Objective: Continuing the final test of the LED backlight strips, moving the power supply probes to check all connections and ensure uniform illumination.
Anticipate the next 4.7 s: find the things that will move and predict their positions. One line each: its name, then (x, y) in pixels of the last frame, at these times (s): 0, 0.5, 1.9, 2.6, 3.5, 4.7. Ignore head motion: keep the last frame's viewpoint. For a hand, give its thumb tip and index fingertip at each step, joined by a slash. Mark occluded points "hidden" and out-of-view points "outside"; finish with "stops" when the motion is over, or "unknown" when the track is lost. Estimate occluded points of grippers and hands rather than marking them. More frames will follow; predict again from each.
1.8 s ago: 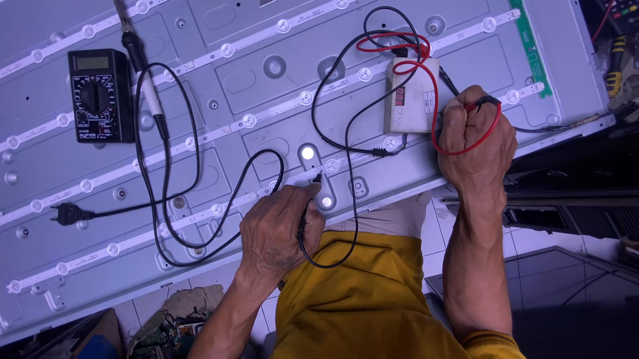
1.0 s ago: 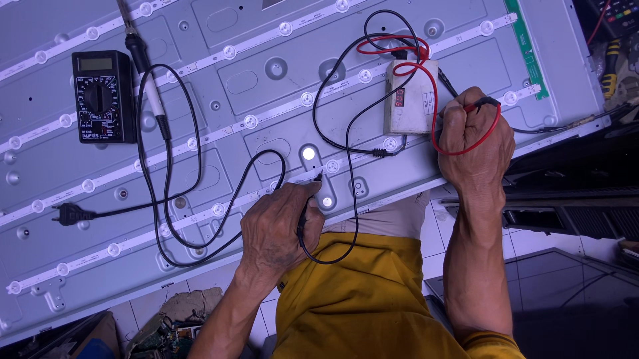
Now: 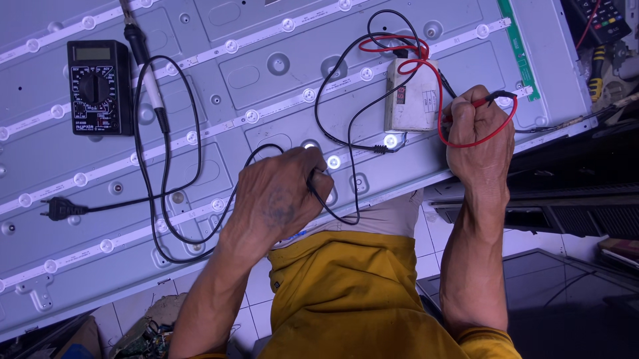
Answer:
black test probe: (313, 176) (304, 168) (247, 182) (224, 171) (227, 179) (233, 181)
red test probe: (483, 101) (484, 100) (358, 157) (330, 170) (291, 158) (346, 186)
left hand: (323, 174)/(321, 180) (305, 169)/(309, 177) (259, 175)/(269, 187) (232, 165)/(240, 176) (239, 172)/(241, 184) (242, 183)/(255, 184)
right hand: (466, 95)/(451, 111) (467, 101)/(461, 118) (324, 137)/(333, 167) (296, 171)/(296, 175) (284, 175)/(278, 172) (329, 220)/(321, 220)

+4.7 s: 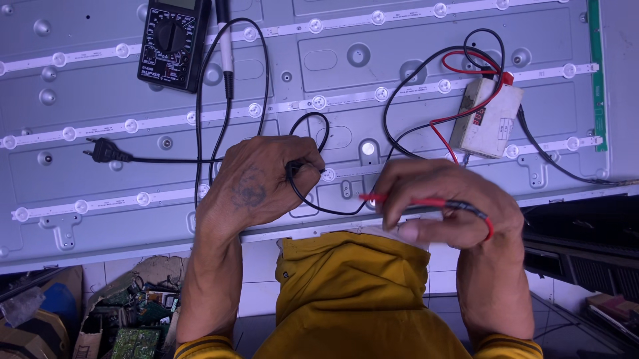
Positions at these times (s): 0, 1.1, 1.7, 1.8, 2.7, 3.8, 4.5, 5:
black test probe: (296, 167) (281, 166) (279, 162) (280, 163) (286, 162) (290, 162) stops
red test probe: (424, 201) (429, 159) (421, 157) (420, 158) (419, 155) (460, 150) (433, 142) (371, 144)
left hand: (305, 171)/(315, 175) (296, 165)/(307, 176) (291, 164)/(298, 177) (291, 168)/(295, 180) (303, 160)/(302, 179) (310, 157)/(307, 178) (306, 162)/(301, 182) (303, 158)/(293, 187)
right hand: (401, 231)/(387, 229) (392, 147)/(420, 170) (384, 146)/(407, 168) (382, 149)/(403, 167) (385, 140)/(393, 166) (424, 127)/(427, 161) (387, 124)/(383, 133) (348, 148)/(334, 138)

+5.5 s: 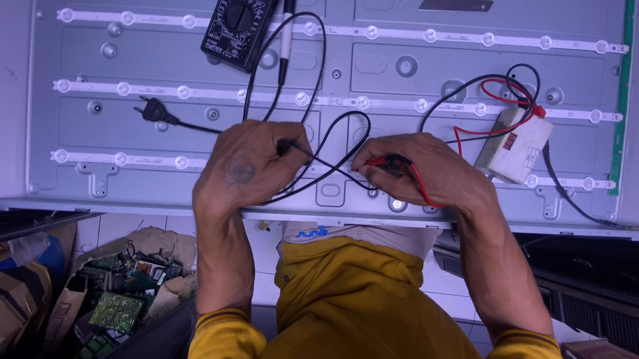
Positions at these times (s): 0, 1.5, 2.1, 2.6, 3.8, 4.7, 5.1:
black test probe: (286, 147) (245, 153) (256, 152) (258, 152) (198, 150) (148, 160) (167, 161)
red test probe: (384, 162) (372, 153) (373, 153) (372, 153) (369, 153) (360, 156) (358, 154)
left hand: (300, 146)/(295, 166) (258, 158)/(268, 168) (268, 157)/(275, 170) (271, 155)/(276, 169) (205, 149)/(225, 157) (152, 160)/(177, 168) (176, 159)/(195, 165)
right hand: (365, 177)/(359, 171) (356, 163)/(345, 167) (353, 163)/(344, 169) (358, 161)/(344, 168) (353, 166)/(348, 170) (349, 168)/(344, 167) (352, 167)/(344, 167)

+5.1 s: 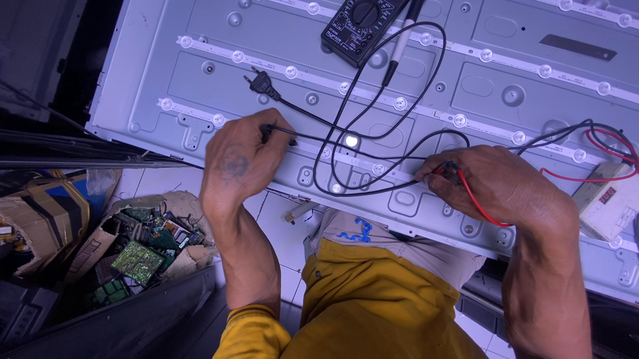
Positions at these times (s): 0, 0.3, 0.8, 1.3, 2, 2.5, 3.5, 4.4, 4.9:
black test probe: (272, 132) (289, 134) (291, 136) (293, 134) (290, 138) (229, 131) stops
left hand: (282, 131)/(292, 141) (292, 141)/(307, 144) (293, 140)/(308, 147) (300, 135)/(301, 152) (299, 138)/(302, 151) (237, 129)/(248, 136) (238, 123)/(251, 132) stops
right hand: (435, 180)/(422, 178) (435, 180)/(421, 179) (433, 180)/(421, 180) (434, 179)/(421, 178) (435, 180)/(422, 178) (426, 179)/(439, 188) (427, 178)/(445, 185) (425, 179)/(448, 188) (427, 179)/(435, 180)

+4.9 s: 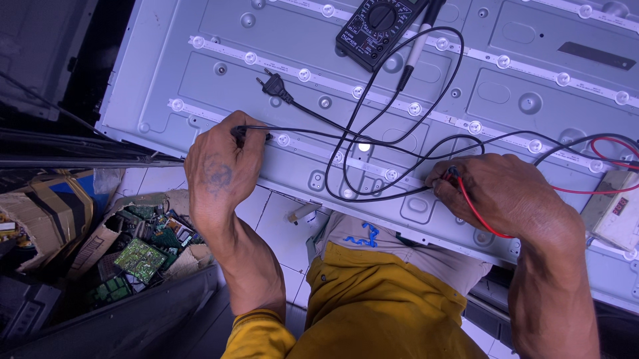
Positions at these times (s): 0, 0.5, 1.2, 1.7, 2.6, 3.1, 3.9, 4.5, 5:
black test probe: (245, 132) (245, 127) (244, 126) (245, 126) (240, 137) (189, 138) (163, 131) stops
red test probe: (449, 175) (450, 174) (450, 176) (375, 156) (351, 143) (337, 158) stops
left hand: (253, 129)/(266, 135) (253, 128)/(262, 136) (250, 129)/(267, 135) (250, 128)/(267, 134) (244, 133)/(264, 135) (193, 132)/(191, 118) (161, 125)/(163, 112) stops
right hand: (439, 186)/(446, 187) (439, 185)/(442, 187) (438, 186)/(455, 193) (357, 164)/(345, 152) (335, 151)/(331, 150) (330, 165)/(329, 155) (322, 163)/(329, 154) (321, 166)/(327, 153) (325, 169)/(329, 154)

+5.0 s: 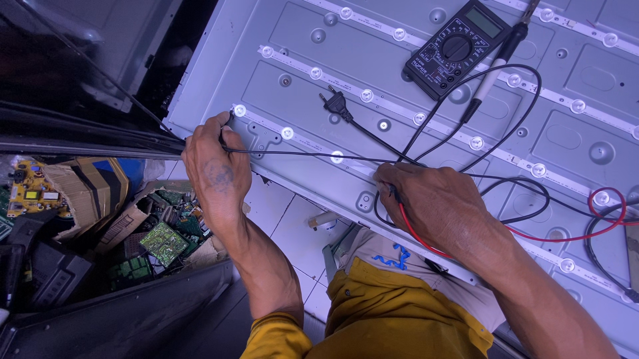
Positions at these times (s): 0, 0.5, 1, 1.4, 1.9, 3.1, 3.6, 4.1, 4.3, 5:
black test probe: (225, 134) (225, 133) (226, 135) (226, 133) (232, 125) (233, 53) (237, 59) stops
red test probe: (391, 188) (392, 190) (391, 190) (390, 191) (393, 192) (453, 122) (449, 102) (464, 108) (469, 115) (454, 116)
left hand: (222, 130)/(228, 116) (221, 131)/(228, 115) (222, 130)/(227, 115) (223, 131)/(229, 115) (230, 131)/(233, 113) (239, 43)/(242, 37) (242, 53)/(245, 46) (244, 52)/(250, 47) stops
right hand: (381, 196)/(383, 180) (378, 195)/(385, 180) (377, 196)/(383, 180) (376, 193)/(380, 178) (380, 191)/(382, 178) (435, 126)/(426, 114) (433, 97)/(421, 92) (448, 110)/(441, 99) (455, 118)/(447, 108) (436, 116)/(424, 109)

